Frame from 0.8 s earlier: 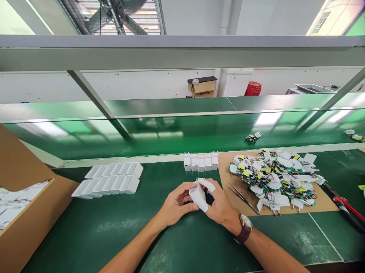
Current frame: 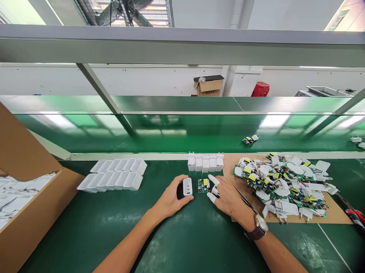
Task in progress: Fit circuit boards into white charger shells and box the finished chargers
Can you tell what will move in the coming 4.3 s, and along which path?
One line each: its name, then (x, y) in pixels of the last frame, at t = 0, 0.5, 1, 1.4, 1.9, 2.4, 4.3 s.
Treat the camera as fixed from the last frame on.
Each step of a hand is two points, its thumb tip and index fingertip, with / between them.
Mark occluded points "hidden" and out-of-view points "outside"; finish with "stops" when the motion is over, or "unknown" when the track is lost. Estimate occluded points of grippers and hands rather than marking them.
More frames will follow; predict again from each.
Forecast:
white charger shell: (188, 187) (188, 186) (189, 189) (189, 189) (189, 189) (194, 195) hidden
circuit board with white plug cap: (204, 186) (203, 188) (200, 190) (200, 190) (198, 190) (200, 196) hidden
circuit board with white plug cap: (250, 140) (250, 140) (250, 140) (250, 140) (250, 140) (250, 140) (325, 187)
left hand: (190, 196)/(188, 179) (190, 193)/(189, 174) (190, 194)/(190, 175) (191, 195)/(190, 176) (191, 195)/(190, 175) (195, 204)/(195, 177) (279, 185)/(285, 172)
right hand: (212, 192)/(207, 178) (210, 194)/(206, 181) (210, 199)/(203, 184) (209, 198)/(203, 183) (208, 197)/(202, 183) (203, 203)/(200, 185) unknown

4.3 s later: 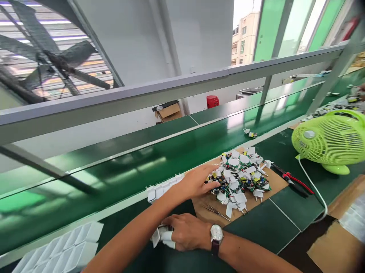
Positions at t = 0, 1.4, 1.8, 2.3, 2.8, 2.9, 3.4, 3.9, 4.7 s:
white charger shell: hidden (147, 230) (140, 237) (143, 235) (152, 229) (154, 229) (155, 233) (153, 234) (141, 227)
circuit board with white plug cap: hidden (160, 211) (160, 213) (160, 217) (159, 220) (160, 220) (158, 229) (156, 226) (144, 219)
left hand: (217, 183)/(220, 169) (163, 237)/(143, 218) (160, 241)/(134, 224) (159, 240)/(137, 223) (158, 239)/(156, 222) (159, 237)/(159, 224) (160, 237)/(157, 234) (158, 236)/(158, 233) (146, 232)/(148, 228)

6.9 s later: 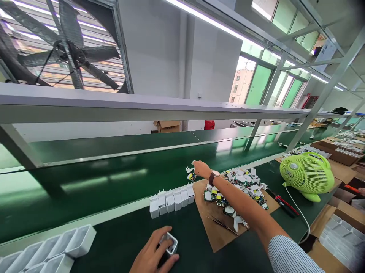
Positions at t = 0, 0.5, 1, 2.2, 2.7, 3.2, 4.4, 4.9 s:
white charger shell: (169, 243) (170, 245) (170, 246) (162, 237) (163, 234) (165, 235) stops
circuit board with white plug cap: (191, 174) (194, 181) (195, 163) (182, 229) (181, 212) (178, 222) (180, 218) (169, 223)
right hand: (192, 174)/(193, 169) (187, 184)/(190, 183) (190, 171)/(189, 164) (192, 236)/(180, 224) (189, 226)/(179, 214) (187, 235)/(176, 220) (185, 238)/(176, 219) (182, 239)/(171, 231)

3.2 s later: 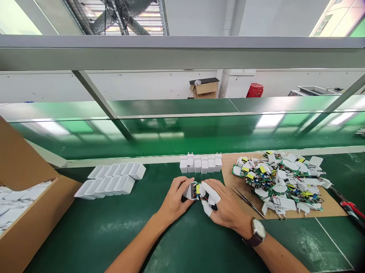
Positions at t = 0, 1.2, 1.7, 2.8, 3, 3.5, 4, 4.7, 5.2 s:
white charger shell: (190, 190) (192, 192) (189, 192) (187, 198) (187, 200) (187, 199) (202, 196) (201, 192) (201, 197)
circuit board with white plug cap: (200, 191) (200, 190) (193, 188) (193, 193) (192, 193) (192, 192) (196, 179) (192, 189) (197, 194)
left hand: (193, 194)/(195, 179) (194, 196)/(198, 180) (193, 194)/(195, 178) (192, 196)/(194, 189) (192, 196)/(193, 190) (192, 196)/(193, 189) (202, 205)/(197, 184) (193, 191)/(193, 182) (193, 199)/(201, 202)
right hand: (209, 199)/(200, 184) (207, 200)/(201, 183) (204, 200)/(195, 190) (202, 198)/(194, 190) (204, 199)/(197, 191) (201, 201)/(194, 192) (203, 190)/(198, 197) (200, 200)/(202, 182) (196, 211)/(198, 181)

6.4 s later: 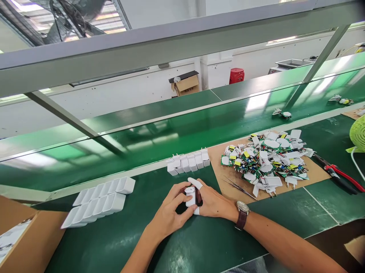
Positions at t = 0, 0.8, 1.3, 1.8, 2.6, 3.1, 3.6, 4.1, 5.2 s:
white charger shell: (191, 197) (160, 176) (164, 170) stops
circuit board with white plug cap: (189, 190) (158, 170) (162, 163) stops
white charger shell: (129, 185) (129, 185) (129, 185) (128, 182) (175, 198) (177, 200) (178, 194) stops
circuit board with white plug cap: hidden hidden hidden hidden (202, 192) (197, 190) (194, 187) (186, 194) (184, 193)
left hand: (191, 204)/(190, 201) (162, 179)/(158, 175) (150, 177)/(148, 167) (129, 184)/(127, 191) (182, 201)/(177, 187) (184, 215)/(179, 185) (183, 202)/(177, 186) (179, 196)/(177, 182) (181, 198)/(180, 183)

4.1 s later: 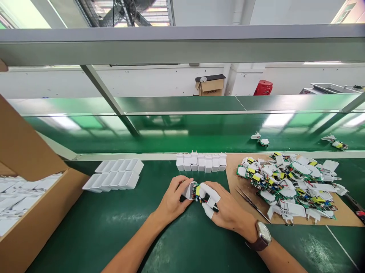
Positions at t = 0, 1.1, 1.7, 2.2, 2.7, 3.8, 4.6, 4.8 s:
white charger shell: (190, 190) (191, 193) (192, 192) (192, 193) (199, 192) (195, 195) (199, 194) (202, 197)
circuit board with white plug cap: (201, 193) (199, 192) (200, 192) (199, 193) (199, 187) (193, 194) stops
left hand: (191, 193)/(194, 179) (193, 195)/(197, 181) (193, 196)/(197, 181) (195, 197)/(198, 182) (196, 197)/(198, 186) (197, 201)/(193, 179) (193, 202)/(192, 182) (187, 174)/(190, 166)
right hand: (210, 202)/(198, 185) (210, 202)/(199, 184) (210, 202)/(199, 184) (207, 203)/(197, 185) (206, 197)/(201, 186) (207, 200)/(195, 190) (201, 202)/(197, 193) (201, 202)/(197, 194)

